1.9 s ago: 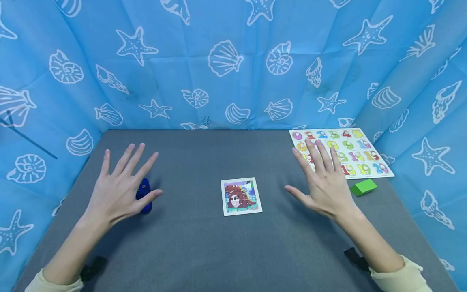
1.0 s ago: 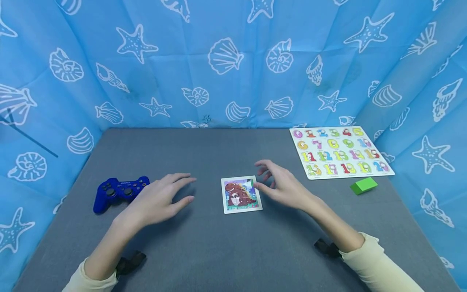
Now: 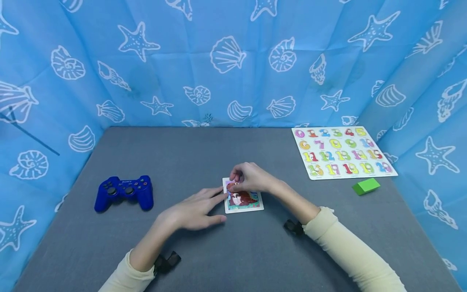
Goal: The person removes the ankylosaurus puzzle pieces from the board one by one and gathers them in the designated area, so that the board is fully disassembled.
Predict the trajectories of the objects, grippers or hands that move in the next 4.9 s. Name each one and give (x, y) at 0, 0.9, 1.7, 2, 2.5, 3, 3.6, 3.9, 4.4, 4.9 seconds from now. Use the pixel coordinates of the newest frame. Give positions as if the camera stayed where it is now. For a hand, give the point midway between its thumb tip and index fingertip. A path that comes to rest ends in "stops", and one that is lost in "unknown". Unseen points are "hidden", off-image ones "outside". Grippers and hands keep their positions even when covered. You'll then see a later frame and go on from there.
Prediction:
pink puzzle piece with dinosaur head: (231, 185) (231, 185) (232, 185) (233, 182) (241, 178) (264, 174) (268, 174) (269, 175) hidden hidden
right hand: (235, 186) (236, 187) (237, 185) (236, 183) (246, 177) (268, 172) (272, 173) (272, 173) (266, 174) (248, 179)

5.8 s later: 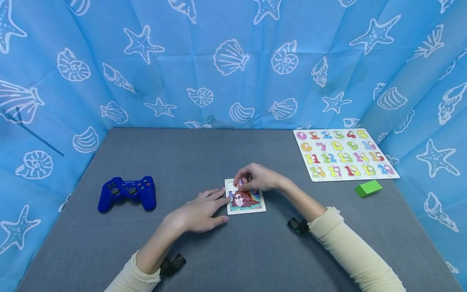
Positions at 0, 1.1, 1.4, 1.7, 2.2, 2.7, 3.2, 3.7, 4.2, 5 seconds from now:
pink puzzle piece with dinosaur spikes: (242, 184) (244, 183) (253, 181) (266, 177) (282, 174) (282, 174) (281, 175) hidden hidden hidden
right hand: (241, 188) (245, 186) (254, 184) (268, 179) (283, 174) (282, 175) (282, 175) (275, 176) (256, 183) (254, 188)

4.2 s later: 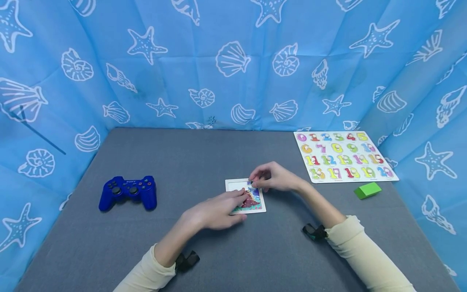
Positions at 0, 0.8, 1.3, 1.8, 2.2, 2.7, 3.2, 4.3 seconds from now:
purple corner puzzle piece with dark leaf: (252, 185) (253, 185) (253, 183) (257, 184) (273, 180) (290, 177) (295, 177) (295, 178)
right hand: (256, 184) (254, 189) (255, 185) (262, 183) (278, 177) (296, 175) stops

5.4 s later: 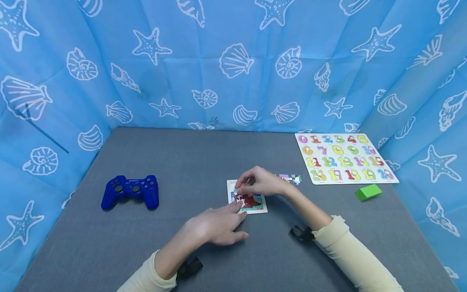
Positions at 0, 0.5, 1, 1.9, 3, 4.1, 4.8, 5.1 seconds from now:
blue, white and red puzzle piece: (236, 196) (236, 196) (236, 195) (268, 188) (274, 190) hidden hidden hidden
right hand: (243, 191) (240, 196) (240, 195) (272, 186) (276, 188) (264, 187) (249, 192) (249, 194)

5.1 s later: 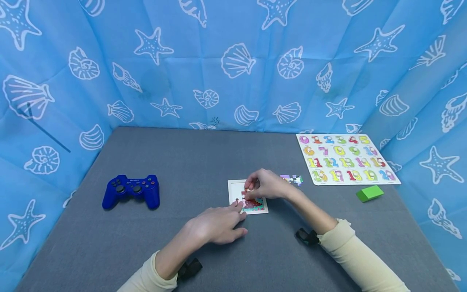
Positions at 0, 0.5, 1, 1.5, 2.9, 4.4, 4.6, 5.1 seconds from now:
red-brown dinosaur body puzzle piece: (247, 196) (247, 195) (247, 194) (248, 194) (291, 192) hidden hidden hidden
right hand: (250, 195) (251, 195) (251, 194) (253, 193) (295, 189) (272, 189) (266, 190) (258, 194)

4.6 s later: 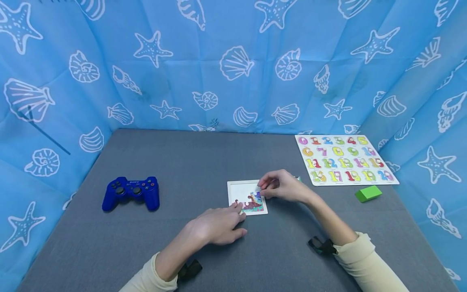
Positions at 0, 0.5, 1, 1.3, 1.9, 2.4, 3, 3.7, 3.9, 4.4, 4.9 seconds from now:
blue puzzle piece with dinosaur tail: (256, 196) (255, 196) (254, 196) (254, 196) (253, 196) (255, 195) (255, 196) (255, 195) (261, 193) (285, 189) (299, 189)
right hand: (265, 191) (257, 195) (257, 197) (258, 198) (258, 199) (258, 197) (258, 197) (260, 198) (265, 193) (288, 189) (304, 189)

